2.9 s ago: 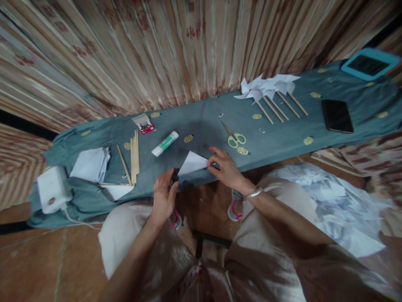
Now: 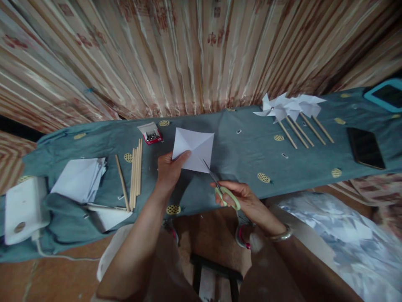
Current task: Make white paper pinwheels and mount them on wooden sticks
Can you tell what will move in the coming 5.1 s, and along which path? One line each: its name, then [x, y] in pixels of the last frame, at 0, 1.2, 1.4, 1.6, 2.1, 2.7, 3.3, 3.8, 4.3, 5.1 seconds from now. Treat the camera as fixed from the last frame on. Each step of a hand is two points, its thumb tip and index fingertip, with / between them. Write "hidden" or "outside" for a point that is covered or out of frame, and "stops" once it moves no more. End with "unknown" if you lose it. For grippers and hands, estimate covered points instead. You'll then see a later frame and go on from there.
creased white paper square: [193, 149] [194, 150] [196, 152] [197, 153] [198, 154] [201, 156] [201, 155] [198, 154] [220, 183] [208, 160]
green-handled scissors: [220, 187] [220, 187] [221, 188] [221, 188] [221, 187] [221, 186] [220, 186] [248, 169] [242, 167] [234, 161]
left hand: [191, 153]/[188, 154] [191, 153]/[189, 154] [194, 155]/[192, 155] [195, 155]/[193, 156] [197, 156]/[194, 156] [199, 158]/[196, 157] [200, 158]/[197, 157] [197, 157]/[194, 158] [216, 176]/[213, 179] [213, 169]/[207, 168]
right hand: [220, 199]/[211, 187] [218, 199]/[212, 188] [219, 198]/[212, 188] [220, 198]/[212, 188] [219, 197]/[212, 188] [220, 195]/[213, 188] [219, 195]/[213, 188] [246, 179]/[236, 169] [234, 179]/[232, 166] [221, 169]/[225, 159]

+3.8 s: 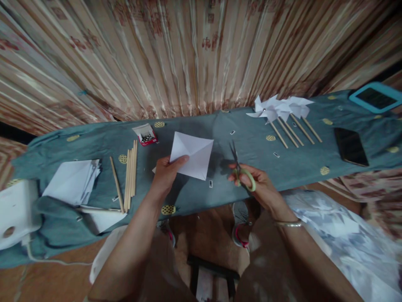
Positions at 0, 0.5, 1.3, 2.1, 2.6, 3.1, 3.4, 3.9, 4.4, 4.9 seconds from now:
creased white paper square: [192, 155] [214, 183] [202, 161] [186, 151] [191, 154] stops
green-handled scissors: [239, 169] [234, 167] [227, 161] [217, 183] [217, 196] stops
left hand: [190, 158]/[188, 159] [210, 176]/[207, 179] [206, 170]/[201, 169] [192, 157]/[185, 151] [197, 159]/[192, 155] stops
right hand: [238, 178]/[229, 169] [227, 178]/[225, 166] [214, 169]/[218, 160] [212, 193]/[207, 186] [212, 210]/[206, 201] [210, 207]/[206, 199] stops

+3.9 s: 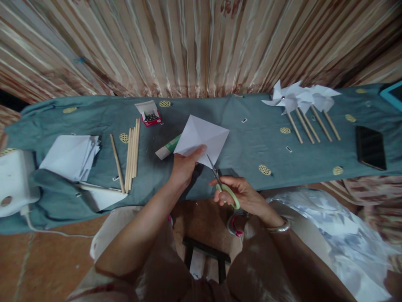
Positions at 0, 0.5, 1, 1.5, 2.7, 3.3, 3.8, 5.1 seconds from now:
creased white paper square: [202, 140] [202, 140] [202, 140] [201, 139] [207, 143] stops
left hand: [207, 147]/[200, 140] [207, 147]/[200, 140] [207, 147]/[199, 139] [207, 147]/[199, 141] [210, 154]/[204, 151] stops

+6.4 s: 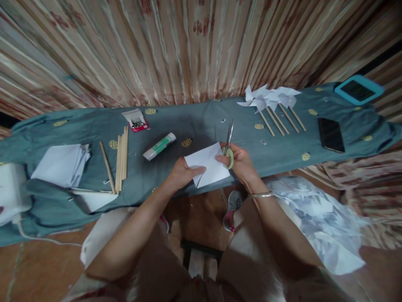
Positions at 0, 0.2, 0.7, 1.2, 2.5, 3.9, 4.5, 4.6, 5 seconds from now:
creased white paper square: [207, 164] [212, 155] [223, 138] [194, 136] [181, 127] [183, 129] [184, 130] [185, 130] [187, 132]
green-handled scissors: [227, 148] [235, 141] [248, 138] [221, 137] [204, 166] stops
left hand: [207, 169]/[205, 165] [205, 167]/[203, 169] [204, 157]/[202, 150] [186, 135]/[188, 140] [173, 128]/[176, 130] [175, 129]/[177, 132] [176, 130]/[178, 134] stops
right hand: [214, 158]/[218, 149] [219, 151]/[225, 143] [232, 137]/[239, 135] [209, 136]/[212, 139] [197, 176]/[196, 174] [196, 177]/[197, 172] [195, 174]/[197, 172] stops

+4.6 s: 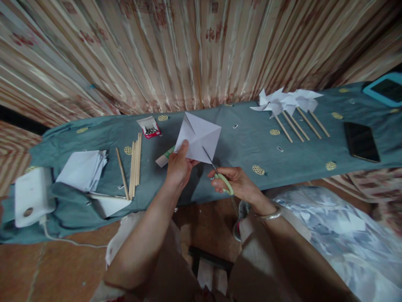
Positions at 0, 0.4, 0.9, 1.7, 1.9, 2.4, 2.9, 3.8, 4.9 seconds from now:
creased white paper square: [198, 138] [200, 139] [201, 140] [201, 140] [201, 139] [201, 140] [191, 136] [219, 153] [194, 137]
green-handled scissors: [217, 174] [218, 173] [218, 172] [217, 172] [217, 172] [217, 173] [232, 179] [246, 151] [220, 170]
left hand: [191, 138]/[192, 142] [193, 139]/[194, 142] [193, 139]/[194, 143] [193, 139]/[195, 144] [193, 139]/[194, 143] [193, 139]/[194, 144] [186, 136]/[185, 140] [204, 147]/[216, 151] [198, 145]/[193, 147]
right hand: [209, 185]/[210, 181] [209, 183]/[209, 179] [208, 182]/[209, 179] [207, 183]/[210, 179] [207, 183]/[210, 179] [207, 183]/[210, 181] [224, 188]/[224, 185] [231, 156]/[234, 152] [213, 176]/[210, 176]

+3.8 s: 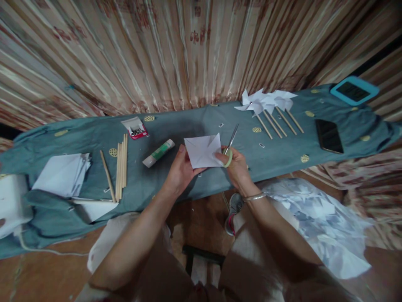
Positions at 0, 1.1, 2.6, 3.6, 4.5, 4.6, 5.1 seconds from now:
creased white paper square: [203, 151] [179, 136] [183, 138] stops
green-handled scissors: [229, 148] [205, 168] [201, 176] stops
left hand: [188, 146]/[201, 149] [183, 144]/[179, 147] [188, 146]/[183, 147] stops
right hand: [215, 153]/[219, 150] [198, 173]/[196, 174] [193, 183]/[194, 184] [192, 184]/[194, 183] stops

